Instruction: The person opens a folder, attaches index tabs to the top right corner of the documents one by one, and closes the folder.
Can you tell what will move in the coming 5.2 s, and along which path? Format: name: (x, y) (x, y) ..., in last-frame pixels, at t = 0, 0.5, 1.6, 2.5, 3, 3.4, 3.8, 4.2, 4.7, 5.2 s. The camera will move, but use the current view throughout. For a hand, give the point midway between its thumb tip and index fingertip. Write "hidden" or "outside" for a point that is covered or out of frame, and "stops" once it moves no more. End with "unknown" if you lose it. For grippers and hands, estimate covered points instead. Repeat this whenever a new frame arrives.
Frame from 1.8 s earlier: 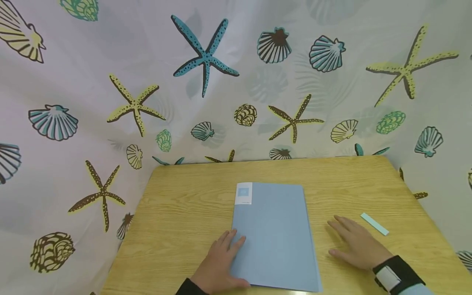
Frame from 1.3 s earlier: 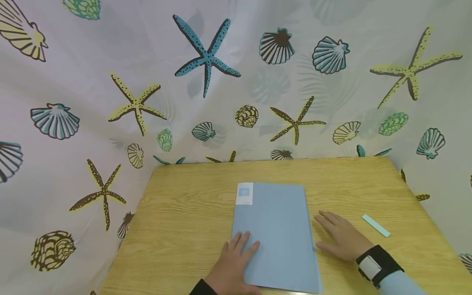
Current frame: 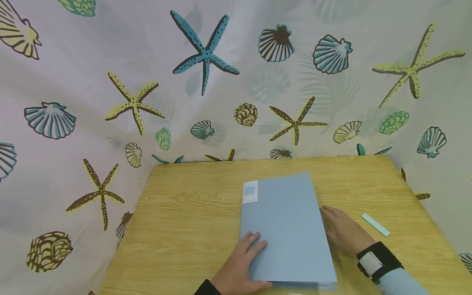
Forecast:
light blue folder with documents: (285, 231) (289, 228) (272, 233) (262, 230) (259, 230) stops
left hand: (269, 256) (271, 252) (252, 252) (223, 250) (186, 243) (195, 242) (210, 242) (253, 251) (265, 248) (270, 251)
right hand: (318, 214) (302, 213) (301, 223) (301, 223) (300, 222) (300, 223) (299, 224) (298, 224) (292, 225) (292, 227)

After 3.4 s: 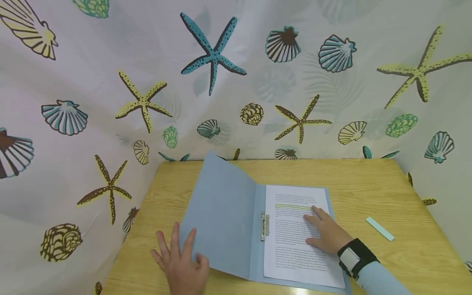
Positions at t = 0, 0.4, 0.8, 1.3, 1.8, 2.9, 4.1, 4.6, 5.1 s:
left hand: (199, 239) (213, 240) (256, 250) (267, 248) (273, 252) (271, 251) (266, 232) stops
right hand: (303, 225) (302, 226) (301, 226) (295, 226) (295, 229) (297, 225) (375, 226) (376, 230) (370, 230)

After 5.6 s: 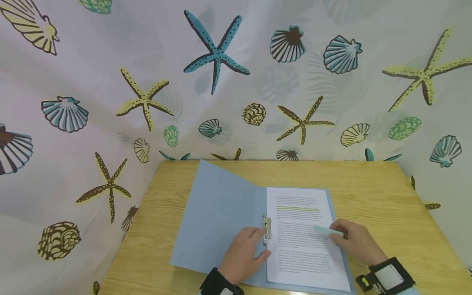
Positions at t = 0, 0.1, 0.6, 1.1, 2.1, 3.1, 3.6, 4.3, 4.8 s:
pale blue index tab pad: (328, 232) (316, 234) (279, 254) (278, 251) (275, 239) (274, 220) (271, 223) (282, 217) (296, 210)
single pale blue index tab: hidden hidden hidden hidden hidden (273, 233) (274, 233) (272, 224) (269, 226)
left hand: (269, 236) (269, 237) (275, 248) (276, 247) (276, 236) (273, 231) stops
right hand: (326, 228) (314, 231) (280, 249) (278, 245) (278, 233) (284, 222) (281, 225) (292, 217) (305, 212)

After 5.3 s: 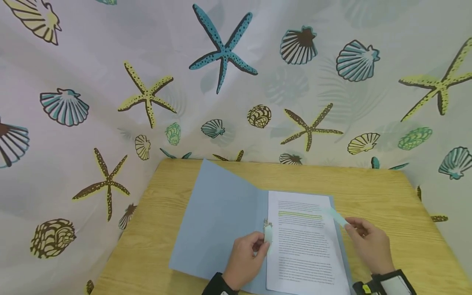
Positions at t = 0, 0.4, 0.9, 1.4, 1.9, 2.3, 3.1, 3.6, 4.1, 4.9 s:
pale blue index tab pad: (338, 217) (358, 225) (374, 224) (379, 227) (376, 231) (377, 230) (383, 236) stops
single pale blue index tab: (268, 234) (267, 234) (267, 233) (266, 234) (267, 235) (266, 235) (279, 237) (285, 238) (284, 237) (287, 241)
left hand: (270, 237) (268, 236) (267, 236) (267, 237) (267, 239) (267, 239) (279, 239) (284, 241) (286, 237) (288, 237)
right hand: (342, 217) (360, 224) (376, 225) (383, 227) (380, 231) (381, 228) (304, 232) (285, 238) (286, 239) (289, 230)

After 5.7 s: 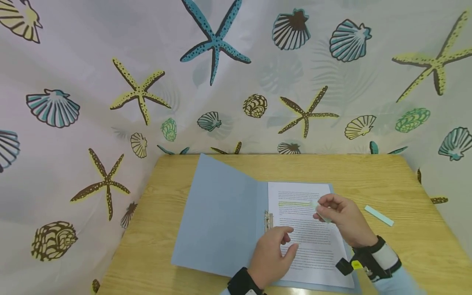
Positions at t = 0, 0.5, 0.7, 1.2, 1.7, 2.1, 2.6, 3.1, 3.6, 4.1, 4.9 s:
single pale blue index tab: (317, 206) (321, 186) (320, 189) stops
left hand: (294, 233) (305, 237) (305, 230) (313, 215) (308, 218) stops
right hand: (315, 203) (318, 183) (318, 184) (316, 185) (315, 186) stops

